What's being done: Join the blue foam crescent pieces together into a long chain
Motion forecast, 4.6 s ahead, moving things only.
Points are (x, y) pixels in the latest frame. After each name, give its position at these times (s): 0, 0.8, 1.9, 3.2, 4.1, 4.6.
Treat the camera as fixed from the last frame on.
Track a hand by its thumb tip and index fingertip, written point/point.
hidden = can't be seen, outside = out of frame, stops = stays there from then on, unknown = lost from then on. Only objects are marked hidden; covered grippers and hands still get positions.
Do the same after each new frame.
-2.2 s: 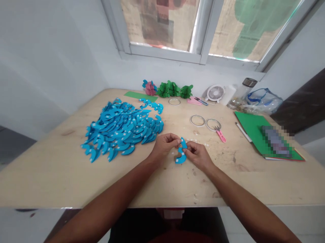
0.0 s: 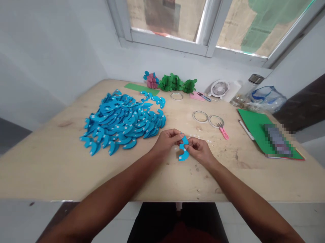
blue foam crescent chain: (184, 148) (186, 148) (187, 137) (195, 133) (192, 136) (190, 137)
left hand: (186, 136)/(182, 139) (187, 136)/(184, 139) (186, 136)/(184, 139) (192, 144)/(190, 144) (187, 140)/(188, 138) (186, 141)/(189, 141)
right hand: (185, 146)/(187, 150) (187, 144)/(188, 149) (188, 143)/(190, 149) (195, 139)/(194, 143) (192, 139)/(193, 147) (189, 144)/(194, 150)

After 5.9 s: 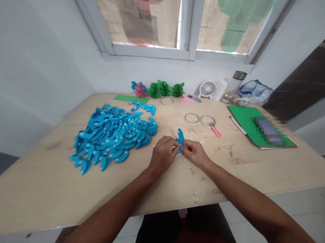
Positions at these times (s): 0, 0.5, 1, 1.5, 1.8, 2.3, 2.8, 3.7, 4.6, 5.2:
blue foam crescent chain: (180, 141) (181, 140) (180, 141) (182, 140) (182, 139) (178, 144) (177, 149) (179, 153) stops
left hand: (177, 146)/(179, 150) (178, 145)/(179, 146) (177, 146)/(177, 149) (178, 146)/(179, 149) (173, 142)/(172, 146) (172, 138)/(174, 137) (175, 141)/(173, 137) (176, 144)/(178, 141) (177, 145)/(179, 148) (177, 144)/(178, 147)
right hand: (181, 149)/(187, 153) (180, 148)/(186, 152) (181, 149)/(187, 152) (181, 147)/(187, 152) (182, 145)/(187, 150) (179, 150)/(186, 155) (179, 151)/(178, 151) (180, 147)/(183, 152) (181, 149)/(182, 152) (181, 150)/(181, 154)

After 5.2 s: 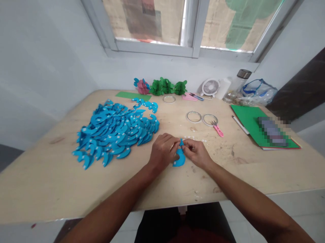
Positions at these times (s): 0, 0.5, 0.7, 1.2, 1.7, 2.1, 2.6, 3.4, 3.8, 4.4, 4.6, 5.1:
right hand: (183, 148)/(183, 152) (183, 148)/(181, 152) (182, 148)/(182, 152) (182, 147)/(182, 151) (182, 149)/(182, 153) (182, 148)/(181, 152) (181, 147)/(181, 151) (181, 147)/(181, 151) (181, 148)/(181, 152) (180, 147)/(181, 152) (181, 145)/(182, 149) (184, 142)/(184, 146)

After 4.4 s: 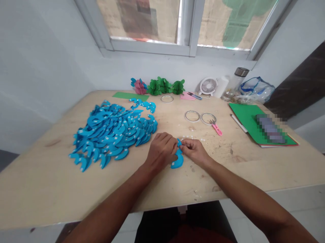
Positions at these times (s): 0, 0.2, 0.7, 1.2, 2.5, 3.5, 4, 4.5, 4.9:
blue foam crescent chain: (179, 153) (180, 151) (181, 148) (182, 146) (176, 143) (179, 148) (182, 147) stops
blue foam crescent piece: hidden hidden hidden hidden hidden hidden hidden (137, 134) (162, 136)
left hand: (174, 145)/(175, 150) (176, 146)/(177, 150) (171, 140)/(173, 143) (181, 147)/(181, 153) (176, 138)/(176, 139) (179, 141)/(177, 144) (161, 131)/(162, 132) (137, 137)/(138, 133) (160, 148)/(164, 142)
right hand: (178, 147)/(179, 152) (180, 144)/(181, 149) (182, 141)/(182, 146) (184, 141)/(182, 143) (178, 149)/(182, 153) (180, 144)/(181, 149) (182, 141)/(184, 147) (183, 140)/(186, 147) (185, 140)/(183, 142)

